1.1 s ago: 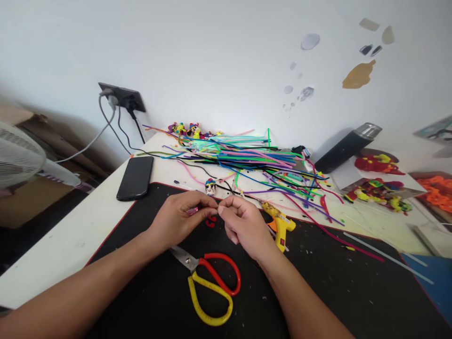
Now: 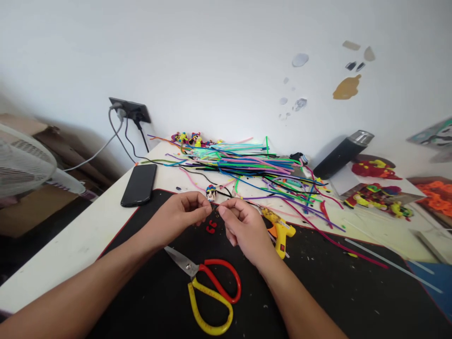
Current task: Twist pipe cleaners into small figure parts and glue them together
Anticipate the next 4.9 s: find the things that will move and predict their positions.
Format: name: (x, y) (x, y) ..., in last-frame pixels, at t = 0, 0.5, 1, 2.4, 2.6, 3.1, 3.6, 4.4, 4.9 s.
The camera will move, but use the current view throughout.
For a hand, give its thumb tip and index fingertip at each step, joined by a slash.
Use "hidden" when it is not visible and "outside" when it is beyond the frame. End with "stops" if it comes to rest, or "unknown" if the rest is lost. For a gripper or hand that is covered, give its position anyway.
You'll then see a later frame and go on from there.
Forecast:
small dark pipe cleaner piece: (215, 206) (215, 209) (216, 208) (217, 209) (216, 209) (216, 210) (212, 216) (212, 216) (216, 211)
left hand: (217, 211)/(207, 215) (218, 210)/(209, 217) (220, 210)/(210, 217) (220, 212)/(213, 217) (218, 212)/(211, 217) (219, 214)/(211, 219) (216, 222)/(208, 227) (215, 220)/(210, 224) (221, 221)/(213, 220)
right hand: (218, 206)/(220, 214) (216, 210)/(219, 216) (217, 210)/(219, 215) (217, 210)/(221, 216) (217, 210)/(220, 215) (216, 213)/(219, 217) (214, 221)/(215, 224) (213, 220)/(215, 223) (215, 212)/(219, 218)

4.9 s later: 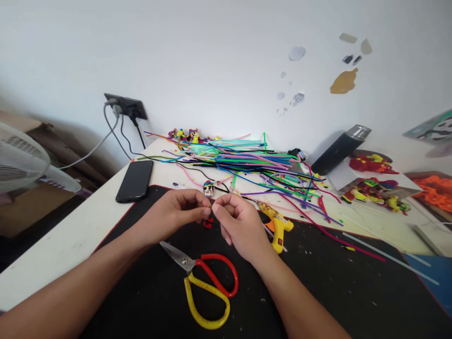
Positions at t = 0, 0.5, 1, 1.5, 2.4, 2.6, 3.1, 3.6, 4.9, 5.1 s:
left hand: (217, 212)/(209, 213) (216, 211)/(208, 210) (214, 209)/(208, 211) (214, 205)/(208, 209) (214, 205)/(207, 210) (214, 206)/(206, 210) (211, 210)/(205, 213) (208, 210)/(204, 214) (214, 208)/(206, 212) (212, 205)/(204, 209)

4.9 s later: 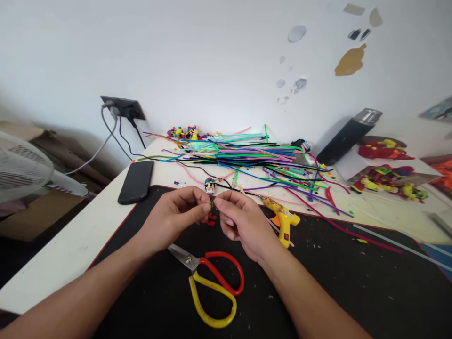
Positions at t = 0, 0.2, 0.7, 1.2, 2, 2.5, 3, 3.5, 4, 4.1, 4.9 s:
right hand: (212, 198)/(218, 206) (212, 199)/(217, 205) (213, 205)/(214, 208) (213, 207)/(214, 210) (213, 208)/(214, 211) (216, 209)/(216, 212) (218, 209)/(215, 212) (216, 209)/(215, 213) (214, 207)/(214, 210) (214, 205)/(216, 209) (210, 206)/(215, 209)

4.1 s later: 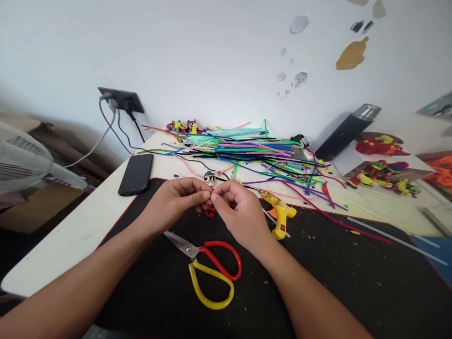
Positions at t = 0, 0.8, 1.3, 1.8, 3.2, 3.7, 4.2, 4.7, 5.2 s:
left hand: (215, 195)/(210, 196) (213, 195)/(208, 199) (214, 197)/(207, 200) (212, 196)/(207, 201) (210, 199)/(210, 203) (207, 199)/(207, 204) stops
right hand: (213, 196)/(215, 200) (209, 196)/(214, 200) (211, 197)/(214, 201) (209, 195)/(211, 195) stops

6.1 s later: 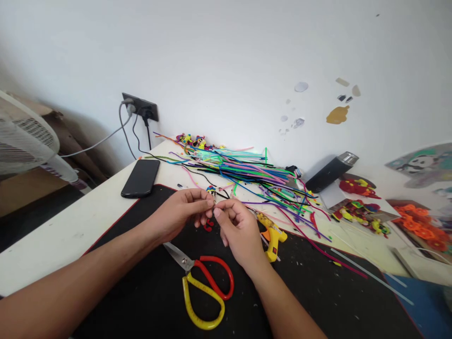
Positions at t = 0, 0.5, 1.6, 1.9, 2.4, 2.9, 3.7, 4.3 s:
left hand: (221, 203)/(212, 210) (223, 205)/(213, 209) (227, 207)/(217, 210) (228, 210)/(218, 213) (222, 211)/(215, 214) stops

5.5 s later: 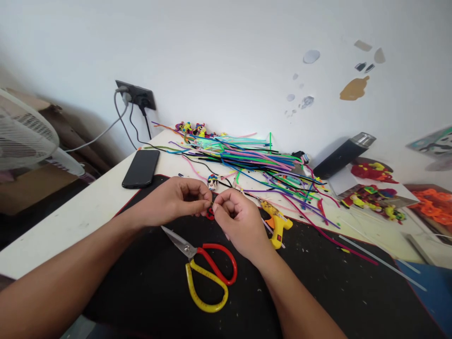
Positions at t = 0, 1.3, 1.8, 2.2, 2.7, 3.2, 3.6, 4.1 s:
left hand: (216, 207)/(208, 209) (209, 202)/(212, 205) (218, 206)/(211, 207) (217, 205)/(210, 207) (218, 203)/(212, 205) (218, 203)/(213, 204) (215, 202)/(213, 203) (219, 196)/(212, 198)
right hand: (213, 208)/(216, 210) (213, 205)/(217, 208) (213, 204)/(218, 209) (214, 204)/(218, 208) (214, 202)/(219, 207) (215, 201)/(219, 206) (216, 201)/(220, 206) (217, 196)/(221, 203)

